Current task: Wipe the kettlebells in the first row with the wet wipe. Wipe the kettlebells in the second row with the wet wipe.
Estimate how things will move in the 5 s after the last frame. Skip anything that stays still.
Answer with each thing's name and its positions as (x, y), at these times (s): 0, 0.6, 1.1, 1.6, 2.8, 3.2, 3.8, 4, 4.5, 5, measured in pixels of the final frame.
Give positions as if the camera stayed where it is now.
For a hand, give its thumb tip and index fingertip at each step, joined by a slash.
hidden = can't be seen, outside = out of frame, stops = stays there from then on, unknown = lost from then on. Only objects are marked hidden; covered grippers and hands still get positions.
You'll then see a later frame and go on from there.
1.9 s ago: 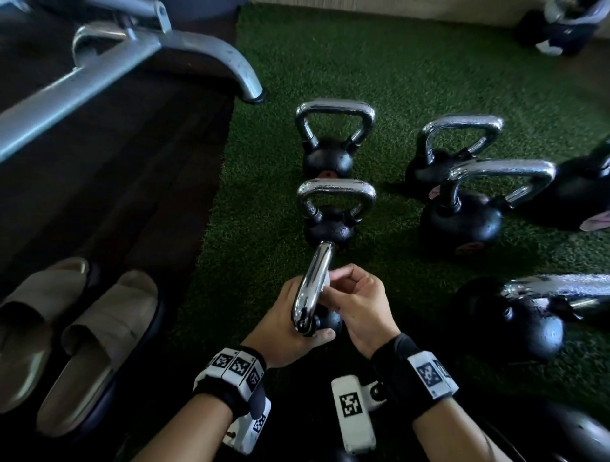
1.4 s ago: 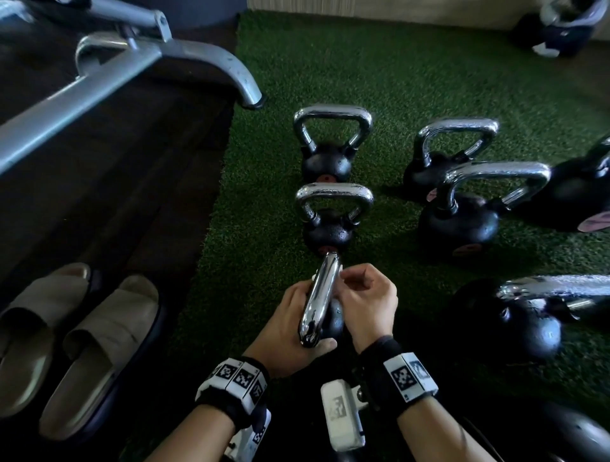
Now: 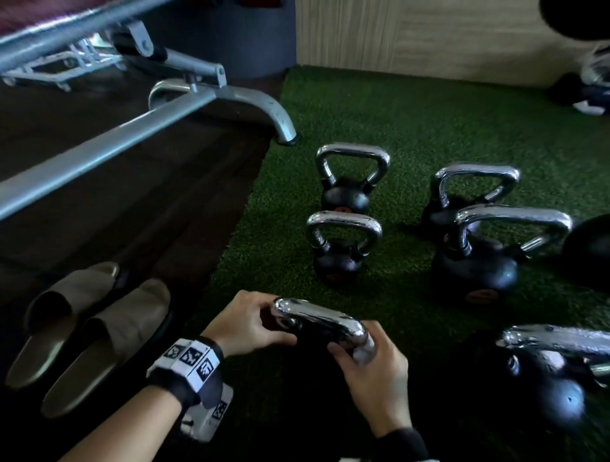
small black kettlebell with chrome handle: (340, 248) (340, 248) (340, 248) (336, 236) (344, 206) (344, 197) (344, 197) (344, 197) (344, 233) (345, 237)
crumpled white wet wipe: (364, 351) (400, 271) (388, 232) (368, 202) (382, 243) (385, 251) (343, 209) (341, 198) (331, 203) (312, 218)
left hand: (299, 340)/(302, 316) (294, 269)/(303, 252) (294, 256)/(300, 236) (333, 258)/(325, 246) (337, 248)/(333, 246) (309, 261)/(301, 268) (338, 197)/(352, 202) (336, 193)/(342, 188) (329, 208)/(337, 196) (305, 228)/(309, 212)
right hand: (328, 348)/(347, 335) (381, 270)/(390, 247) (380, 226)/(390, 223) (360, 203)/(364, 192) (383, 238)/(384, 232) (389, 251)/(390, 242) (346, 215)/(350, 202) (371, 219)/(374, 203) (345, 254)/(355, 246) (348, 256)/(355, 252)

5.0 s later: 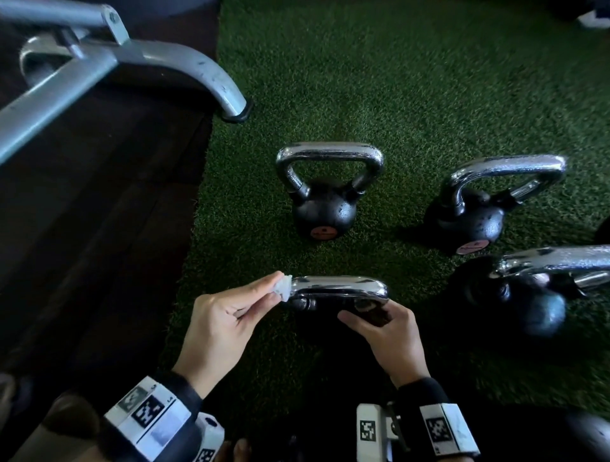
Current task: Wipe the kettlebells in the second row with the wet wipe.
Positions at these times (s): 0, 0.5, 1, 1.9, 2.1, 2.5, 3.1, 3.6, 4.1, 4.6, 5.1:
small black kettlebell with chrome handle: (335, 306) (340, 302) (327, 286) (336, 289) (338, 293) (340, 288) (336, 288) (330, 287) stops
crumpled white wet wipe: (283, 287) (291, 300) (305, 254) (326, 244) (332, 260) (338, 300) (331, 318) (320, 269) (351, 257) (357, 269) (351, 255)
left hand: (275, 304)/(277, 277) (291, 310)/(292, 290) (307, 258)/(305, 245) (324, 250)/(325, 237) (330, 268)/(328, 259) (338, 314)/(333, 301) (331, 329)/(334, 320) (307, 268)/(310, 250) (303, 279)/(303, 227) (350, 320)/(324, 261) (335, 325)/(326, 262)
right hand: (341, 316)/(349, 308) (347, 316)/(357, 311) (346, 321)/(340, 311) (333, 291)/(343, 275) (332, 293)/(343, 276) (330, 296)/(341, 279) (330, 297)/(341, 280) (334, 272)/(334, 250) (365, 267)/(369, 241) (360, 269)/(364, 254) (345, 258)/(349, 247)

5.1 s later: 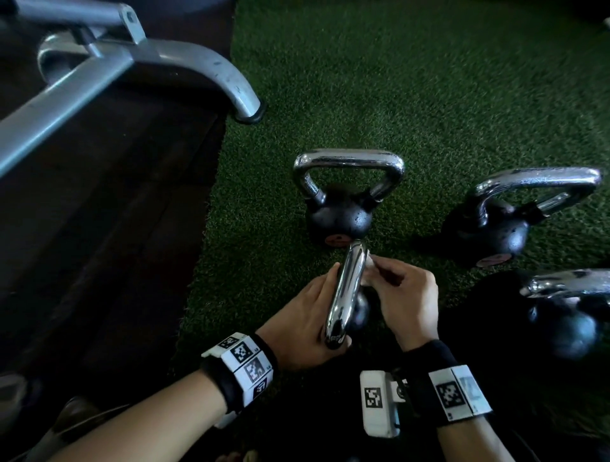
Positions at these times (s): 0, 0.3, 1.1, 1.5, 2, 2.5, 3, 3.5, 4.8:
small black kettlebell with chrome handle: (347, 300) (344, 298) (333, 290) (328, 293) (339, 300) (339, 301) (343, 304) (345, 302) (352, 314)
crumpled white wet wipe: (368, 266) (367, 258) (336, 308) (320, 333) (332, 329) (344, 326) (365, 281) (372, 267) (385, 332)
left hand: (350, 338)/(341, 272) (346, 338)/(343, 272) (342, 330)/(348, 311) (331, 327)/(329, 305) (344, 348)/(352, 289) (343, 349)/(349, 283) (344, 350)/(348, 274) (345, 348)/(343, 270) (314, 310)/(375, 278)
right hand: (361, 269)/(366, 257) (367, 266)/(366, 251) (335, 327)/(345, 314) (316, 344)/(322, 322) (338, 329)/(336, 321) (336, 324)/(330, 322) (351, 294)/(360, 285) (357, 277)/(367, 279) (380, 334)/(383, 310)

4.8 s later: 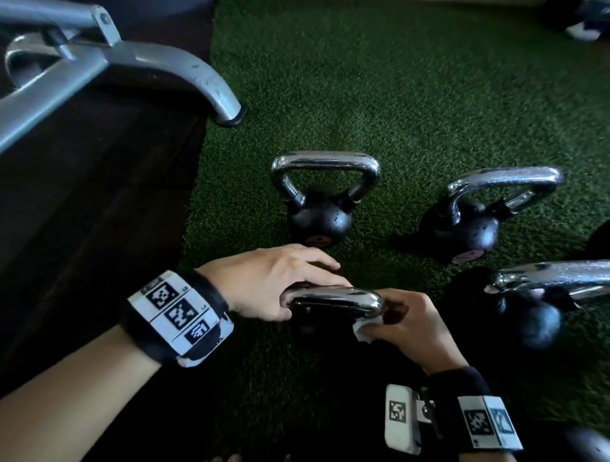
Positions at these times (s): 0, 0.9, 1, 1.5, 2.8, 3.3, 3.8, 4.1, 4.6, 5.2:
black kettlebell with chrome handle and red label: (322, 201) (322, 200) (321, 199) (319, 198) (316, 188) (316, 188) (321, 195) stops
crumpled white wet wipe: (364, 330) (355, 141) (344, 137) (358, 149) (317, 188) (309, 155) (325, 151) (310, 152) (269, 172) (279, 197)
left hand: (293, 311)/(352, 277) (304, 219)/(286, 193) (313, 214)/(292, 190) (313, 217)/(290, 187) (299, 158)/(318, 176) (307, 152)/(304, 136) (318, 151)/(325, 150) (303, 157)/(311, 139) (266, 163)/(266, 156) (288, 190)/(290, 197)
right hand: (359, 332)/(362, 308) (357, 141)/(350, 123) (348, 135)/(345, 118) (364, 138)/(356, 149) (319, 189)/(328, 182) (381, 177)/(383, 163) (333, 204)/(345, 197) (333, 203)/(345, 197) (334, 208)/(344, 199) (332, 213)/(344, 195)

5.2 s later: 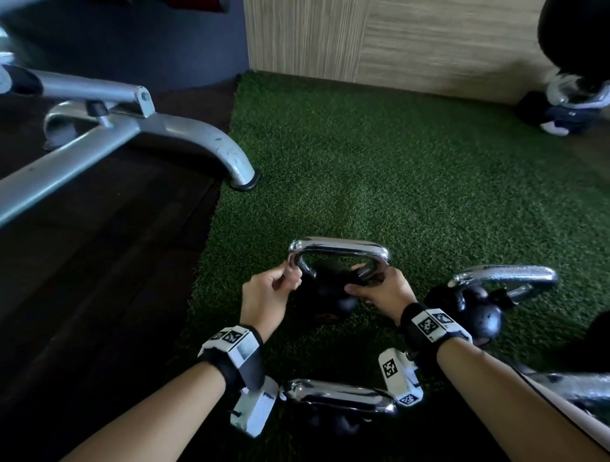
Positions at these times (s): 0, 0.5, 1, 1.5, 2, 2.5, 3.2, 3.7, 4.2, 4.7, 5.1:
crumpled white wet wipe: (291, 274) (325, 241) (327, 242) (328, 227) (331, 252) (324, 297) (317, 258) (332, 236) (371, 250) (349, 262) (352, 249)
left hand: (301, 269)/(301, 274) (326, 241)/(324, 238) (323, 240)/(325, 235) (328, 228)/(330, 216) (331, 254)/(332, 246) (325, 301)/(328, 289) (316, 254)/(315, 243) (326, 225)/(335, 231) (352, 318)/(326, 265) (328, 313)/(333, 274) (332, 320)/(334, 262)
right hand: (341, 292)/(351, 271) (356, 315)/(342, 310) (336, 294)/(342, 274) (335, 292)/(342, 276) (337, 293)/(343, 278) (337, 293)/(343, 276) (361, 255)/(362, 244) (331, 242)/(333, 223) (373, 251)/(374, 240) (344, 260)/(350, 256) (348, 246)/(351, 238)

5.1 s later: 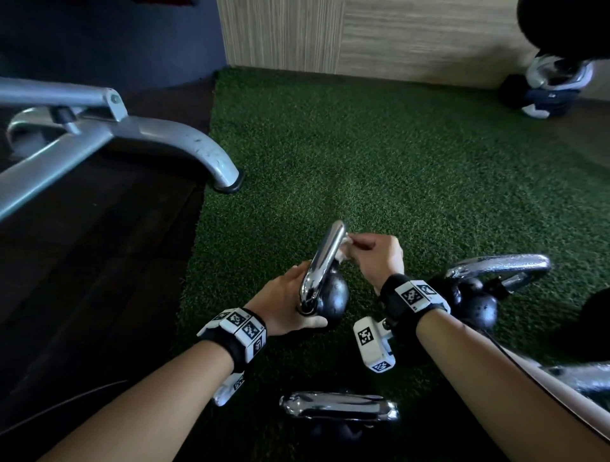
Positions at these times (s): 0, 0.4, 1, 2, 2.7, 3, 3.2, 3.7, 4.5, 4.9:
crumpled white wet wipe: (343, 249) (345, 234) (332, 238) hidden (326, 304) (325, 287) (309, 257) (339, 250) (337, 255) (334, 273)
left hand: (328, 323)/(326, 263) (330, 321)/(321, 262) (333, 308)/(325, 265) (332, 316)/(324, 277) (332, 323)/(324, 262) (331, 323)/(327, 267) (334, 322)/(324, 264) (331, 322)/(320, 261) (333, 323)/(320, 262) (328, 329)/(316, 262)
right hand: (339, 246)/(342, 237) (344, 230)/(340, 220) (332, 241)/(334, 232) (324, 286)/(320, 277) (324, 294)/(314, 287) (329, 290)/(315, 276) (324, 275)/(319, 262) (336, 260)/(345, 252) (341, 249)/(340, 244) (334, 265)/(340, 263)

